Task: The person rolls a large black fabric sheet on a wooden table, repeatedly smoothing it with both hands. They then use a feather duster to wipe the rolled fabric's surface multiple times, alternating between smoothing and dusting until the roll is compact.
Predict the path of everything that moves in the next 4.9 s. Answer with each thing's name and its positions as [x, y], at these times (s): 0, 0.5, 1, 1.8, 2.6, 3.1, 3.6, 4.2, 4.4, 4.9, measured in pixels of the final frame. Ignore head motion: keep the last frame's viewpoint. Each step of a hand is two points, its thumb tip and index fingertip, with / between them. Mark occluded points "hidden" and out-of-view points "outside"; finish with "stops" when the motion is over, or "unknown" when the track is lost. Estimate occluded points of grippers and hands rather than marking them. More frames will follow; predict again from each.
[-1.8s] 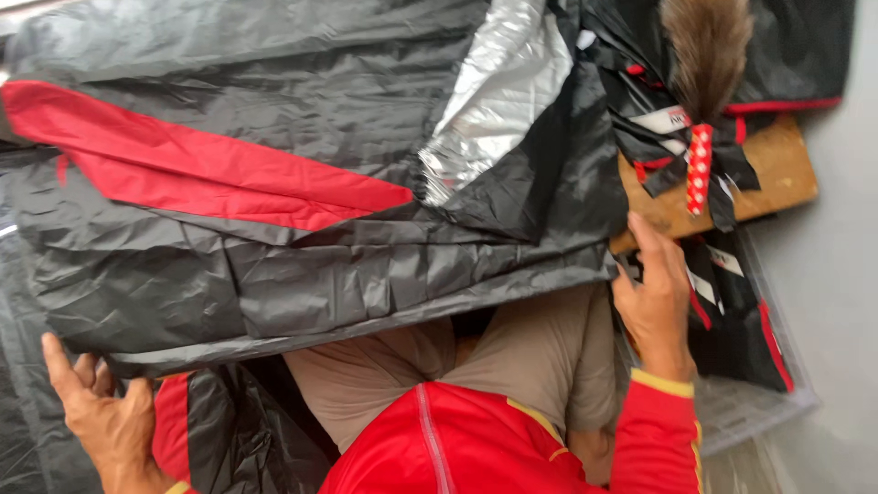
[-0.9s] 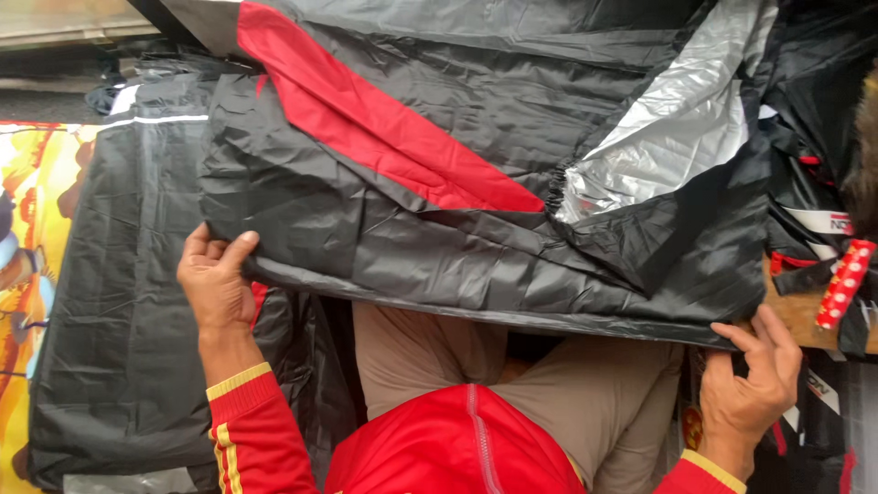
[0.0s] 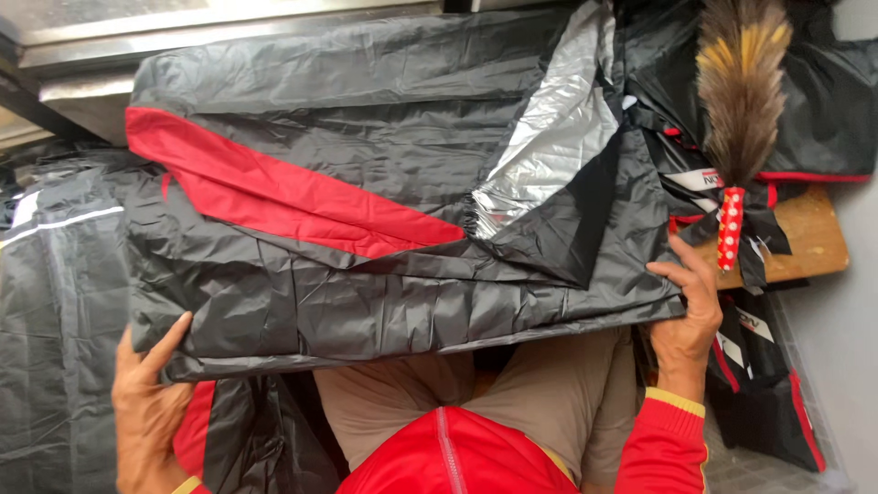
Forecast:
black fabric sheet with red and silver panels: [391, 192] [400, 199] [409, 293] [391, 232] [393, 242] [375, 248] [398, 269] [408, 222] [409, 223] [398, 228]
left hand: [191, 365]/[183, 319] [153, 368]/[158, 347] [70, 367]/[54, 337] [154, 216]/[157, 232] [165, 224]/[165, 232] [111, 225]/[93, 229] [169, 257]/[192, 271] [181, 174]/[159, 212] [185, 178]/[164, 188] [365, 152]/[349, 152]
right hand: [653, 278]/[650, 267] [655, 270]/[651, 257] [768, 233]/[751, 230] [597, 122]/[612, 133] [578, 137]/[597, 137] [587, 144]/[600, 143] [578, 153]/[593, 146] [604, 131]/[616, 136] [599, 132]/[613, 132] [597, 130]/[620, 132]

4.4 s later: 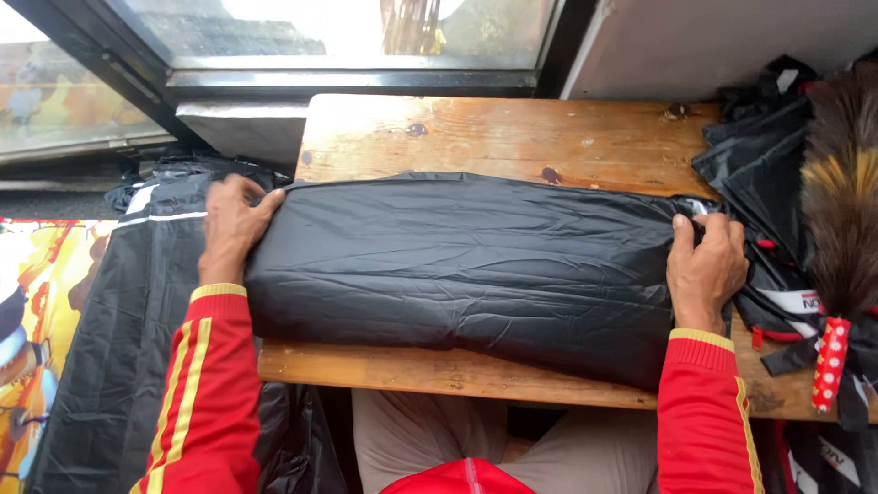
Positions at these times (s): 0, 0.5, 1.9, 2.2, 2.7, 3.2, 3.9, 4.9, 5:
black fabric sheet with red and silver panels: [466, 272] [455, 274] [458, 277] [455, 277] [444, 278] [446, 277] [450, 272] [472, 272] [472, 273]
left hand: [281, 192]/[262, 197] [440, 199]/[426, 196] [433, 198]/[418, 206] [433, 195]/[420, 203] [435, 196]/[421, 205] [435, 195]/[421, 204] [433, 195]/[419, 203] [304, 181]/[284, 193] [305, 181]/[290, 182]
right hand: [681, 219]/[697, 222] [680, 218]/[705, 224] [669, 221]/[682, 221] [672, 216]/[688, 186] [707, 243]/[731, 231] [714, 220]/[727, 219] [600, 188]/[632, 150] [523, 230]/[547, 194] [524, 231]/[548, 195]

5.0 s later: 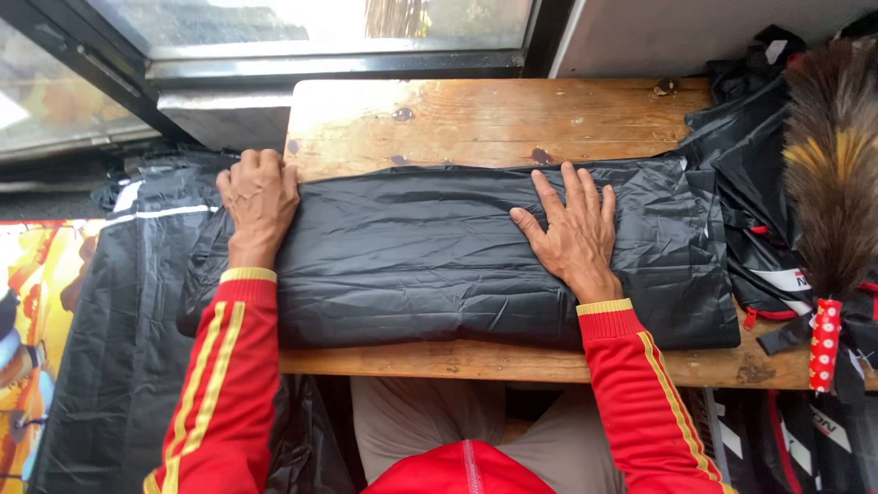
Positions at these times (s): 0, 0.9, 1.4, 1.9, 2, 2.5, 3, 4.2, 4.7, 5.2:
black fabric sheet with red and silver panels: [464, 257] [450, 256] [450, 255] [443, 258] [449, 255] [442, 256] [448, 253] [485, 258] [465, 261] [461, 261]
left hand: [291, 170]/[276, 171] [428, 182]/[413, 192] [390, 207]/[368, 176] [393, 212]/[366, 177] [392, 215]/[367, 178] [393, 209]/[371, 173] [396, 209]/[374, 175] [313, 211]/[272, 185] [393, 251]/[358, 215] [397, 261]/[362, 221]
right hand: [514, 212]/[537, 175] [515, 207]/[525, 178] [514, 206]/[533, 172] [390, 219]/[427, 173] [373, 232]/[386, 186] [558, 204]/[597, 170] [581, 192]/[636, 159] [606, 213]/[647, 181] [589, 215]/[641, 179] [470, 300]/[509, 252]

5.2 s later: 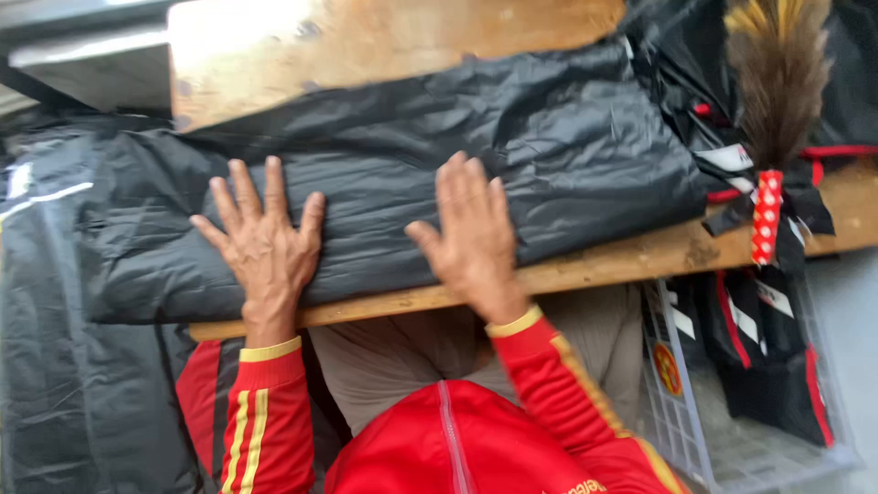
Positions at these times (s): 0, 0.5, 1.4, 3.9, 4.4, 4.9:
feather duster with red dotted handle: [778, 75] [787, 68] [407, 189] [586, 114] stops
left hand: [320, 199]/[273, 161] [327, 165]/[299, 121] [341, 142]/[327, 119] [340, 131]/[317, 94] [339, 131]/[316, 93] [344, 137]/[323, 100]
right hand: [407, 230]/[441, 171] [733, 161]/[747, 138] [500, 282]/[484, 258] unknown

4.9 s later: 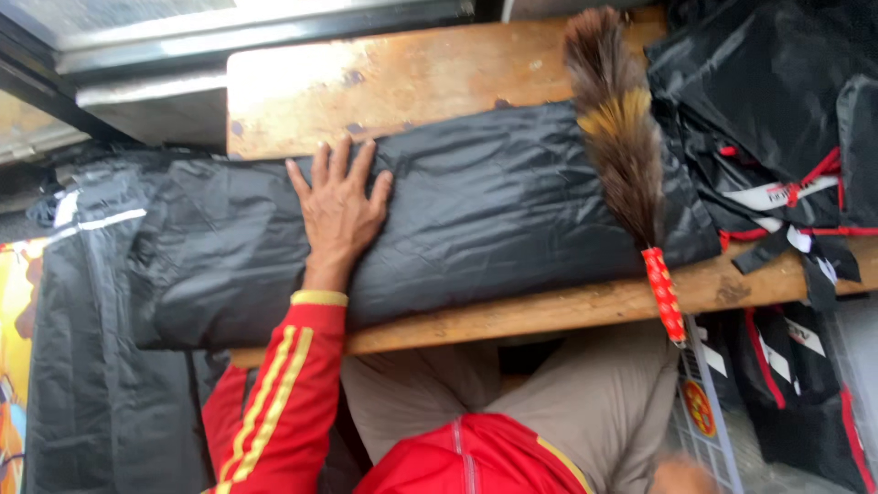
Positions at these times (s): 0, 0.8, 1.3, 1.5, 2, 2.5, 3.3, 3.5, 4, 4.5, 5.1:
black fabric sheet with red and silver panels: [418, 226] [427, 218] [416, 224] [433, 215] [432, 223] [438, 216] [455, 215] [467, 214] [471, 210] [486, 208] [483, 212]
feather duster with red dotted handle: [624, 158] [514, 159] [669, 196] [604, 158] [629, 203] [432, 230] [463, 198] [464, 197] [400, 208] [160, 294] [219, 315]
left hand: [390, 175]/[372, 142] [392, 174]/[374, 141] [390, 171]/[373, 138] [389, 171]/[372, 137] [391, 171]/[372, 137] [390, 173]/[373, 137] [410, 176]/[394, 131] [498, 235]/[464, 192] [413, 284]/[407, 234] [225, 332]/[165, 290] [240, 367]/[230, 332]
right hand: [688, 438]/[676, 457] [530, 320]/[530, 263] [688, 298]/[685, 259] [611, 289]/[608, 252] [650, 303]/[646, 267] [512, 326]/[495, 287] [498, 287]/[490, 244] [513, 283]/[503, 270] [525, 204]/[528, 173] [523, 205]/[528, 174] [517, 205]/[522, 175]

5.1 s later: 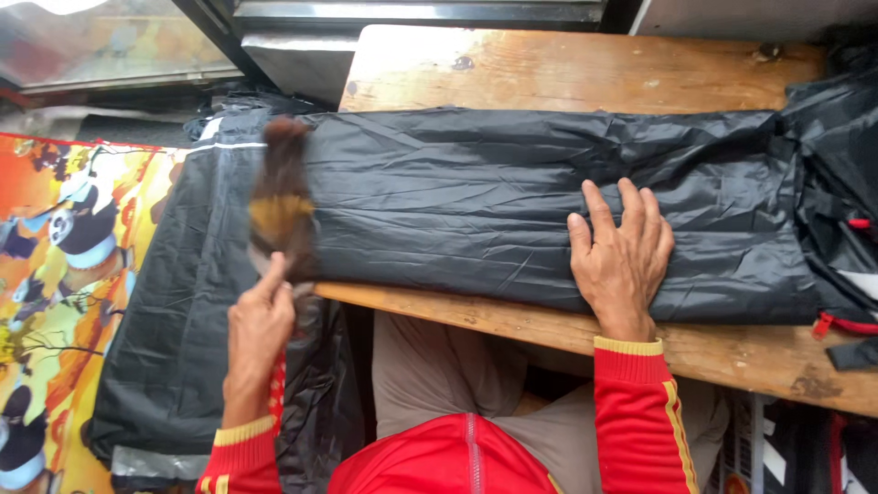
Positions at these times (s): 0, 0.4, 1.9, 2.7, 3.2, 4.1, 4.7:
black fabric sheet with red and silver panels: [535, 213] [515, 207] [533, 211] [493, 200] [486, 204] [484, 206] [472, 204]
feather duster with red dotted handle: [281, 240] [440, 230] [272, 230] [459, 198] outside outside outside
left hand: [284, 288]/[285, 257] [407, 295]/[419, 254] [283, 244]/[278, 215] [411, 139]/[411, 106] [451, 119]/[446, 115] [452, 122]/[441, 122] [452, 115]/[437, 124]
right hand: [572, 215]/[586, 187] [571, 217]/[585, 187] [570, 216]/[584, 186] [491, 338]/[496, 289] [808, 294]/[853, 257] [438, 179]/[473, 124] [589, 160]/[623, 120]

